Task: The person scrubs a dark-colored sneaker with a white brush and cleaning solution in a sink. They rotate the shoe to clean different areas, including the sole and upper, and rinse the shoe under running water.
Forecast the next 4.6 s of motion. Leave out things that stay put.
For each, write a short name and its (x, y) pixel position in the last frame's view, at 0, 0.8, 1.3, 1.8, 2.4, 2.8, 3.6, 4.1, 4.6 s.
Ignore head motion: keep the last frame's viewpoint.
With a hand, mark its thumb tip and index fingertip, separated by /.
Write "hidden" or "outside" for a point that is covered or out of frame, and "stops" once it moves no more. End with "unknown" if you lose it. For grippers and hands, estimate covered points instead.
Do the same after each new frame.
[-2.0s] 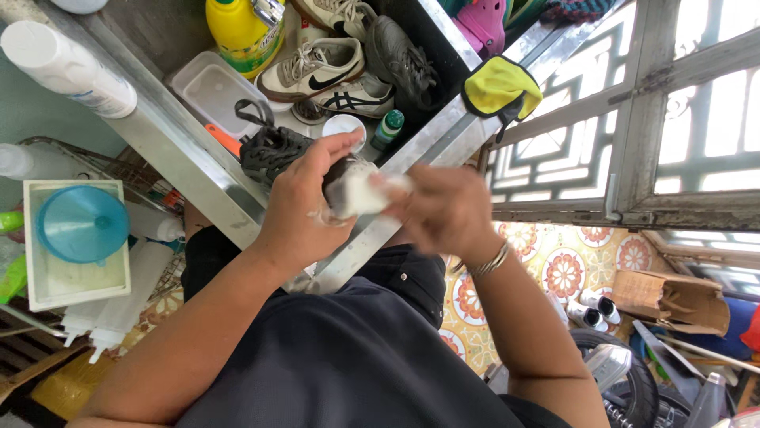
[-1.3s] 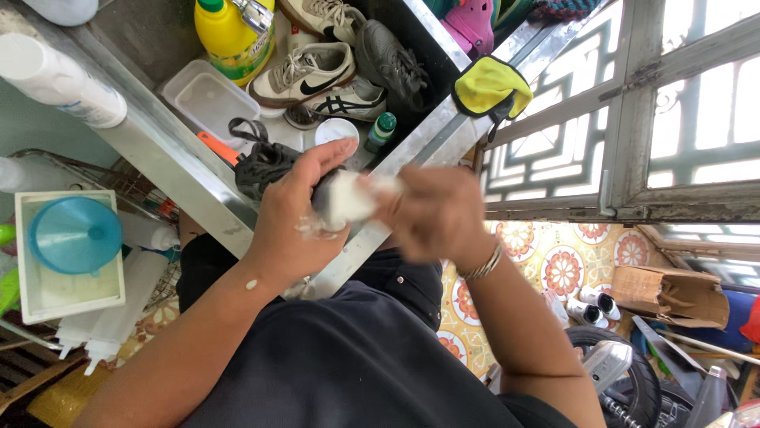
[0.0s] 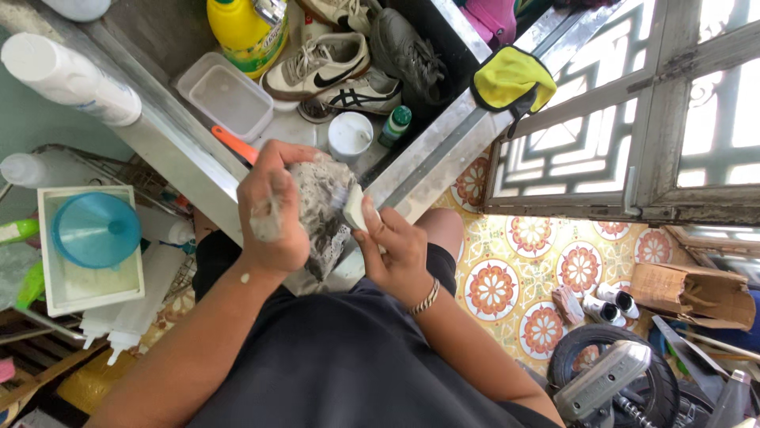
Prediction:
dark sneaker: (318, 204) (322, 211) (321, 209) (315, 204) (309, 194) (305, 199) (314, 197) (313, 194) (307, 182)
white scrub brush: (353, 207) (357, 211) (356, 194) (349, 220) (344, 190) (341, 189) (335, 221) (329, 228) (324, 233)
left hand: (285, 172)/(310, 160) (297, 174)/(307, 168) (301, 170)/(311, 164) (280, 159)/(294, 152) (297, 165)/(283, 151) (289, 166)/(280, 155) (300, 154)/(288, 147) (284, 153)/(290, 151) (261, 145)/(288, 143)
right hand: (354, 226)/(356, 190) (354, 225)/(359, 195) (355, 219)/(363, 190) (345, 234)/(352, 203) (342, 217)/(353, 186) (341, 219)/(351, 189) (336, 243)/(340, 210) (332, 250)/(338, 218) (328, 257)/(333, 225)

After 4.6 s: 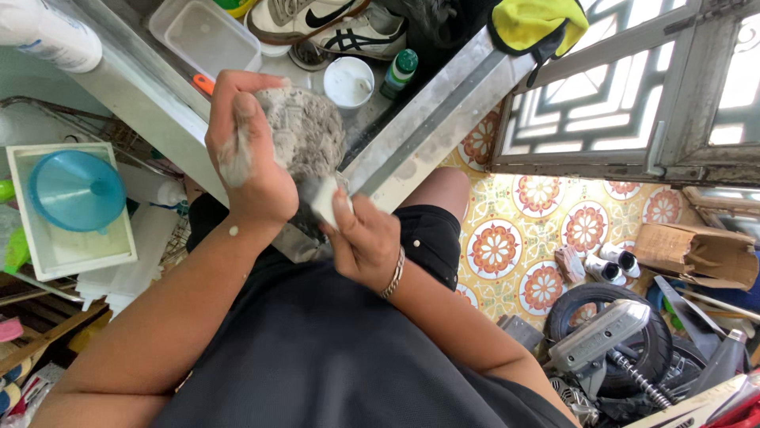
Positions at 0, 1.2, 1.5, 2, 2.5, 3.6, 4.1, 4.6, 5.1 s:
dark sneaker: (303, 143) (308, 133) (307, 135) (317, 157) (307, 138) (340, 154) (328, 147) (341, 158) (238, 172)
white scrub brush: (324, 200) (325, 190) (325, 193) (355, 152) (319, 181) (366, 139) (420, 138) (406, 148) (363, 94)
left hand: (245, 97)/(279, 96) (313, 105)/(290, 75) (306, 108)/(285, 74) (307, 125)/(292, 90) (259, 99)/(288, 86) (384, 168)/(374, 85) (379, 179)/(404, 98) (374, 190)/(395, 107) (248, 167)/(199, 108)
right hand: (329, 225)/(335, 191) (334, 219)/(335, 192) (330, 222)/(333, 191) (357, 175)/(364, 139) (333, 209)/(331, 174) (394, 179)/(386, 126) (425, 171)/(420, 114) (416, 178)/(412, 132) (357, 92)/(358, 90)

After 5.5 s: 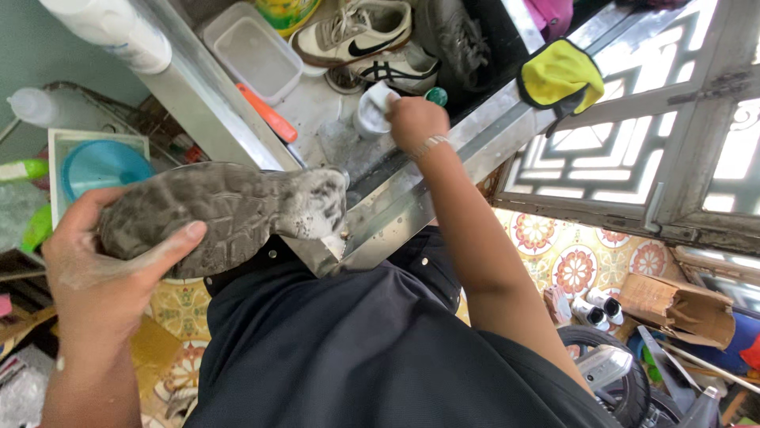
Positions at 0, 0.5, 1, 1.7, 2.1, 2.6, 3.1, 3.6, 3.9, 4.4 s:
dark sneaker: (226, 214) (297, 228) (295, 235) (291, 235) (299, 231) (299, 225) (320, 229) (316, 229) (315, 225) (339, 204)
white scrub brush: (380, 100) (348, 183) (351, 164) (331, 179) (363, 160) (335, 205) (345, 206) (323, 182) (321, 176) (424, 158)
left hand: (198, 228)/(157, 201) (291, 267)/(265, 210) (285, 278)/(261, 226) (289, 279)/(265, 227) (293, 272)/(267, 226) (292, 262)/(266, 219) (312, 261)/(289, 211) (305, 256)/(288, 212) (308, 255)/(291, 211) (296, 264)/(276, 220)
right hand: (390, 113)/(397, 118) (367, 216)/(361, 184) (365, 198)/(356, 191) (354, 203)/(356, 202) (371, 187)/(366, 152) (348, 236)/(344, 198) (356, 237)/(351, 200) (337, 220)/(339, 181) (335, 209)/(335, 175) (405, 176)/(399, 173)

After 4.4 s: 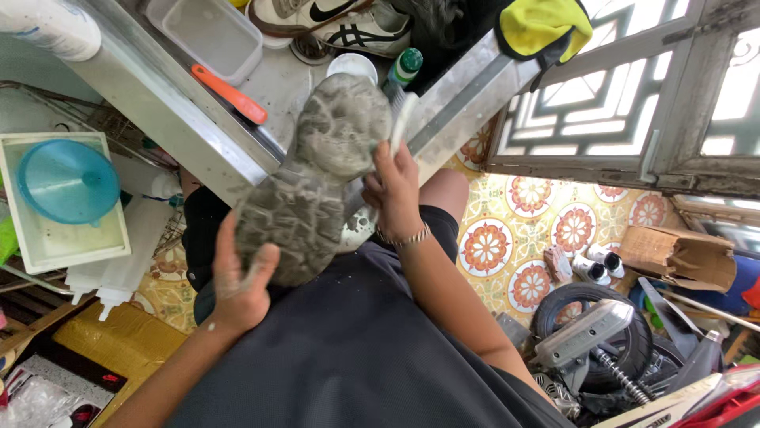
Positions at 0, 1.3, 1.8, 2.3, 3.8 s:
dark sneaker: (312, 181) (318, 157) (317, 151) (311, 154) (345, 167)
white scrub brush: (400, 124) (340, 128) (346, 124) (328, 135) (375, 159)
left hand: (272, 248)/(248, 204) (300, 91)/(317, 67) (286, 105)/(295, 72) (282, 94)/(296, 75) (330, 133)/(342, 99)
right hand: (381, 145)/(376, 143) (349, 165)/(345, 130) (353, 154)/(353, 125) (342, 177)/(346, 132) (376, 183)/(379, 145)

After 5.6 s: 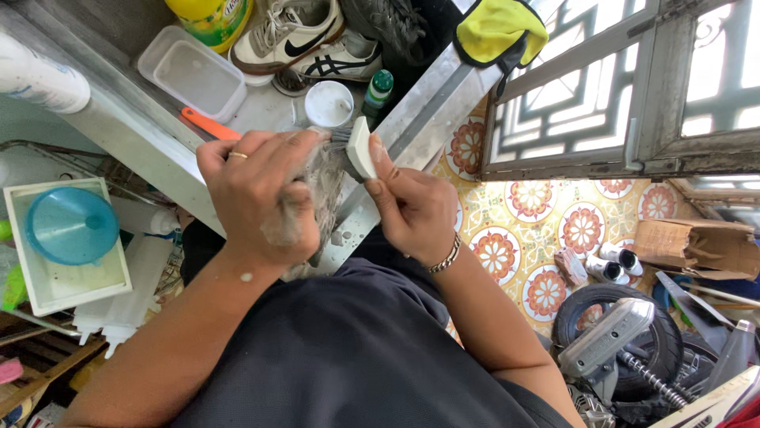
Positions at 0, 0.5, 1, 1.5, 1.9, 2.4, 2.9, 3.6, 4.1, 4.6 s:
dark sneaker: (323, 190) (313, 191) (310, 199) (303, 204) (302, 224) (308, 237) (264, 208) (268, 25) (274, 2) (266, 31)
white scrub brush: (357, 149) (335, 188) (328, 173) (325, 218) (329, 233) (328, 234) (362, 143) outside outside outside
left hand: (307, 173)/(319, 136) (294, 148)/(307, 131) (282, 160)/(296, 133) (272, 159)/(293, 138) (269, 187)/(290, 160) (286, 205)/(301, 176) (238, 154)/(263, 130) outside outside outside
right hand: (371, 182)/(371, 140) (351, 214)/(347, 182) (340, 207)/(344, 169) (332, 238)/(332, 202) (335, 250)/(333, 218) (338, 260)/(333, 231) (343, 173)/(345, 170) outside outside outside

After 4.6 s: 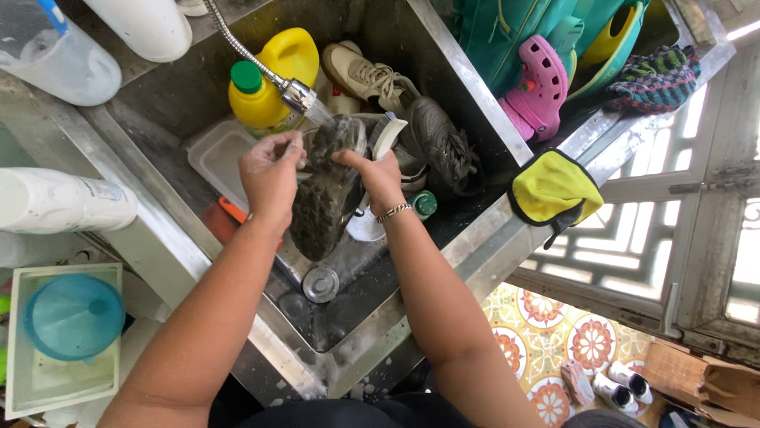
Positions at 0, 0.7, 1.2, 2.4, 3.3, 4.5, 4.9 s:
dark sneaker: (328, 187) (331, 179) (322, 205) (332, 183) (335, 183) (338, 181) (329, 172)
white scrub brush: (386, 137) (378, 131) (347, 148) (376, 108) (344, 117) (342, 114) (379, 120)
left hand: (299, 140)/(302, 134) (320, 130)/(316, 127) (299, 163)/(282, 168) (320, 127)/(324, 127) (314, 128)/(324, 130) (319, 127)/(328, 127) (318, 120)/(319, 125)
right hand: (339, 156)/(351, 146) (343, 145)/(342, 138) (322, 171)/(317, 172) (352, 114)/(362, 127) (344, 130)/(340, 123) (332, 134)/(338, 109) (342, 135)/(344, 134)

